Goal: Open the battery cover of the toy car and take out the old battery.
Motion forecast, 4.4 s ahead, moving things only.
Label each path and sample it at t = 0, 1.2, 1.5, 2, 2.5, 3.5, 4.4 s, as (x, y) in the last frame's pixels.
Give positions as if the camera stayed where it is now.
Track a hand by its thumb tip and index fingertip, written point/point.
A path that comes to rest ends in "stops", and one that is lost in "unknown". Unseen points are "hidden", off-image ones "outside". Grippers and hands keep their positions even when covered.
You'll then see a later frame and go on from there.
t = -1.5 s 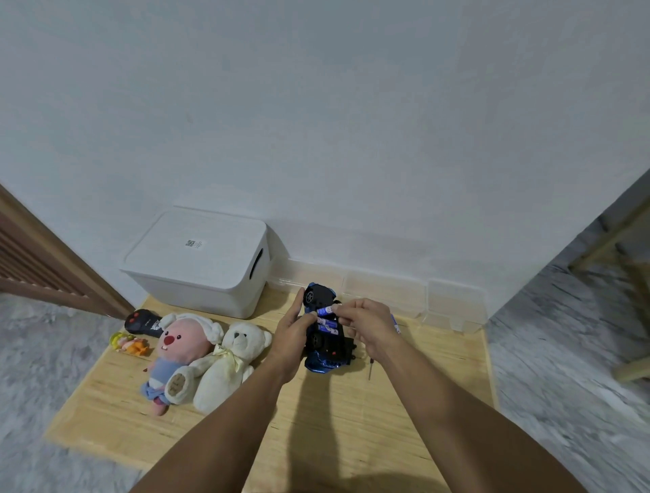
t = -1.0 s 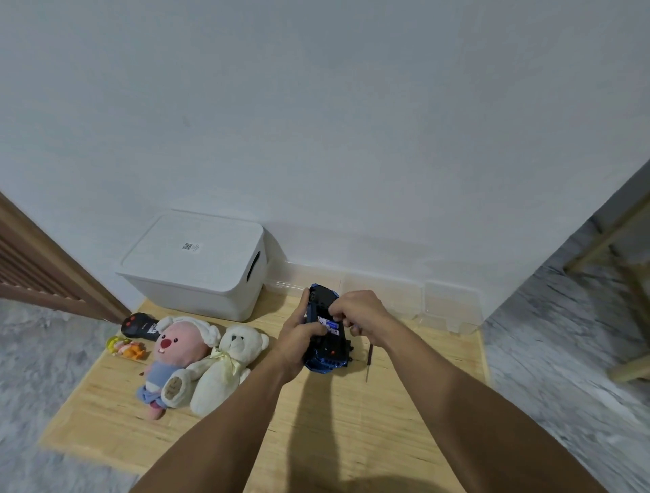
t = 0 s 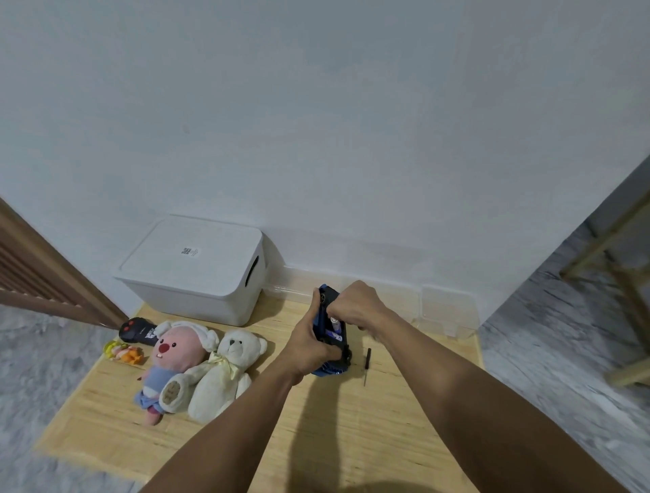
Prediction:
blue toy car: (330, 331) (326, 323) (328, 324) (326, 324) (328, 325) (308, 340) (309, 342)
bunch of old blue batteries: (333, 329) (362, 329) (362, 331) (365, 332) (367, 318) (382, 350) (399, 364)
left hand: (338, 355)/(320, 288) (334, 344)/(311, 279) (342, 348)/(311, 278) (336, 346)/(309, 276) (343, 351)/(314, 280) (318, 342)/(307, 315) (322, 357)/(309, 325)
right hand: (338, 319)/(345, 311) (348, 324)/(341, 326) (349, 326)/(339, 331) (341, 320)/(341, 323) (363, 310)/(350, 303) (369, 344)/(367, 335) (390, 358)/(385, 346)

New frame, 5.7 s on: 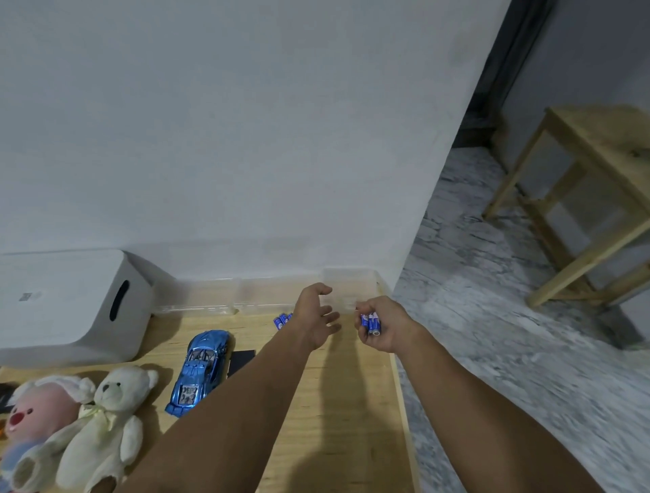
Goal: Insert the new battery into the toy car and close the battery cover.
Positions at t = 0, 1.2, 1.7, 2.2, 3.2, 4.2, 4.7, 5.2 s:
blue toy car: (200, 371) (200, 371) (200, 371) (200, 371) (200, 371) (188, 356) (182, 349) (195, 335)
bunch of old blue batteries: (371, 323) (345, 286) stops
blue AA battery: (279, 323) (279, 323) (279, 323) (279, 323) (279, 323) (277, 322) (262, 328) (208, 308)
left hand: (333, 293)/(330, 301) (339, 306)/(321, 287) (337, 335)/(332, 298) (328, 340)/(329, 295) (258, 332)/(259, 319) (187, 350)/(185, 330) (183, 332)/(200, 333) (173, 317)/(184, 301)
right hand: (360, 316)/(354, 309) (371, 298)/(377, 287) (372, 303)/(367, 292) (357, 316)/(366, 302) (340, 328)/(335, 312) (282, 338)/(279, 325) (261, 332)/(262, 327) (208, 306)/(214, 301)

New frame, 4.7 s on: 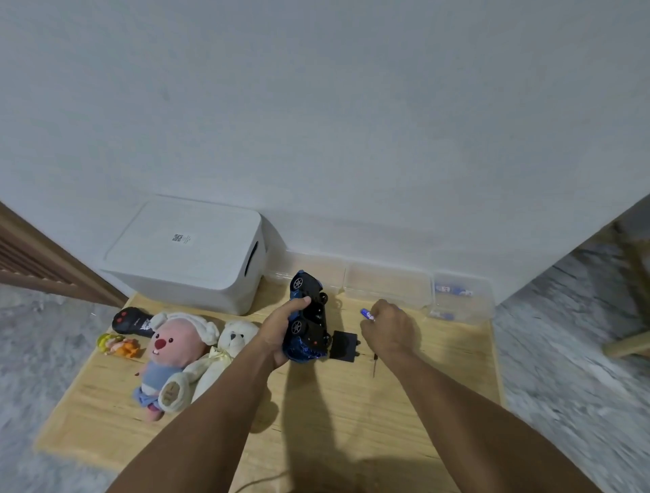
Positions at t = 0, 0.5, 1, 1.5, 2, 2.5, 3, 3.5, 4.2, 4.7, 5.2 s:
blue toy car: (306, 318) (319, 309) (324, 303) (325, 299) (326, 321) (332, 329) (331, 329) (332, 325) stops
blue AA battery: (368, 315) (334, 285) (325, 287) (326, 285) (327, 307) (333, 317) (333, 316) (334, 312) stops
blue AA battery: (401, 315) (401, 315) (401, 315) (401, 315) (400, 316) (399, 316) (405, 315) (353, 302) (329, 310) (333, 311) (331, 315)
left hand: (311, 303)/(319, 307) (303, 287)/(309, 273) (307, 278)/(322, 263) (310, 278)/(329, 262) (310, 296)/(313, 283) (319, 306)/(318, 292) (317, 304)/(317, 291) (316, 301)/(321, 289) (318, 298)/(318, 284) (326, 301)/(317, 281) (325, 312)/(318, 284)
right hand: (372, 320)/(373, 314) (341, 284)/(347, 280) (333, 285)/(338, 286) (346, 295)/(338, 288) (395, 314)/(387, 310) (410, 322)/(404, 322) (413, 322)/(411, 315) (362, 294)/(365, 291) (326, 311)/(323, 305) (340, 311)/(351, 305) (338, 312)/(349, 308)

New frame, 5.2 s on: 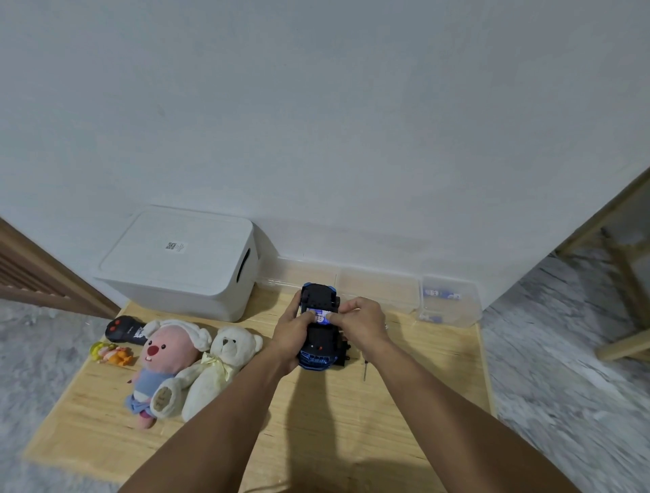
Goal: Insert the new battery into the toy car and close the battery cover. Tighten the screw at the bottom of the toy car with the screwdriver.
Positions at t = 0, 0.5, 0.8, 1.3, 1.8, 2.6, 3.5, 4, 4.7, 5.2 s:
blue toy car: (320, 327) (320, 329) (316, 329) (315, 326) (308, 326) (306, 322) (310, 324) (289, 331) (301, 328) (309, 323)
blue AA battery: (322, 313) (324, 316) (317, 315) (316, 312) (307, 312) (305, 308) (311, 311) (290, 318) (303, 315) hidden
blue AA battery: (322, 319) (323, 322) (318, 321) (316, 317) (307, 317) (309, 314) (315, 319) (288, 323) (302, 322) hidden
blue AA battery: hidden hidden (378, 313) (375, 315) (314, 321) (312, 320) (314, 326) (289, 331) (302, 330) hidden
black battery cover: (344, 352) (344, 352) (344, 352) (344, 352) (344, 352) (344, 352) (344, 352) (332, 349) (321, 304) (309, 312)
left hand: (315, 316)/(309, 289) (315, 307)/(309, 291) (307, 306)/(310, 294) (302, 301)/(309, 291) (299, 306)/(307, 291) (311, 320)/(307, 287) (314, 313)/(301, 288) (279, 310)/(282, 296) (291, 322)/(296, 292) (298, 312)/(307, 286)
right hand: (328, 316)/(339, 312) (340, 304)/(347, 314) (387, 319)/(382, 318) (382, 322)/(382, 318) (327, 319)/(319, 314) (321, 322)/(326, 314) (324, 313)/(334, 320) (333, 359)/(337, 334) (325, 308)/(325, 288) (321, 309)/(312, 300)

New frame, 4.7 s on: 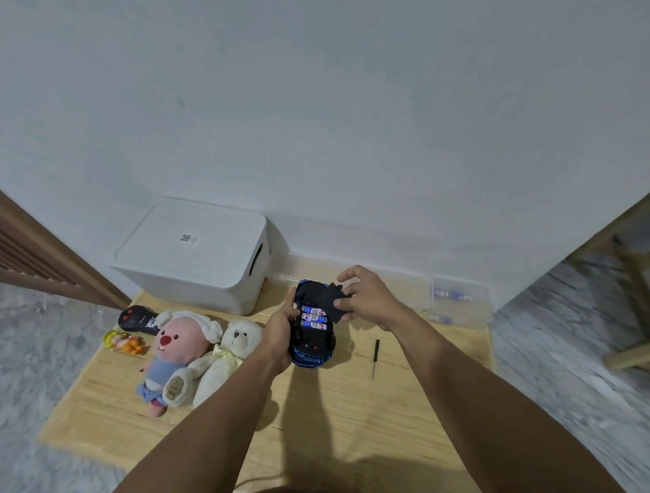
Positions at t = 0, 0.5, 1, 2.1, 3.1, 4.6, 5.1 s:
blue toy car: (312, 324) (320, 319) (320, 319) (320, 337) (325, 347) (336, 339) (334, 338)
black battery cover: (333, 301) (321, 308) (321, 311) (322, 333) (327, 342) (337, 335) (335, 334)
small black screwdriver: (375, 357) (375, 357) (375, 357) (375, 357) (376, 355) (366, 324) (366, 325)
left hand: (302, 317)/(307, 288) (309, 308)/(319, 282) (310, 309)/(318, 281) (317, 323)/(309, 300) (321, 331)/(312, 310) (335, 323)/(329, 300) (332, 321)/(327, 299)
right hand: (337, 304)/(337, 284) (332, 306)/(323, 296) (332, 304)/(324, 295) (375, 339)/(385, 339) (375, 355)/(370, 359) (349, 320)/(344, 315) (352, 328)/(343, 316)

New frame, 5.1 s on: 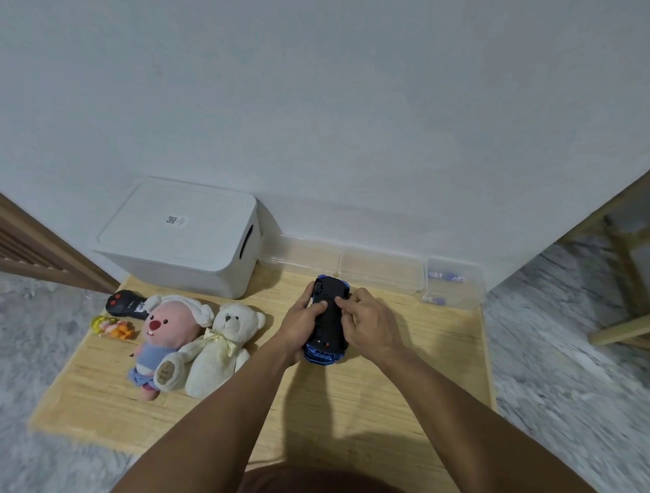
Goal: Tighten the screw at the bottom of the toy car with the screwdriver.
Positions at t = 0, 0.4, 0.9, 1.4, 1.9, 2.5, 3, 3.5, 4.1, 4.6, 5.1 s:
small black screwdriver: (360, 307) (360, 307) (366, 276) (347, 277) (345, 277) (345, 277) (344, 277) (339, 280) stops
right hand: (345, 310)/(336, 299) (345, 306)/(337, 294) (365, 275)/(357, 264) (344, 271)/(350, 269) (343, 273)/(347, 270) (343, 274)/(346, 270) (341, 276)/(341, 270) (340, 274)/(336, 266) (332, 277)/(331, 270) (332, 281)/(332, 276) (334, 283)/(333, 277)

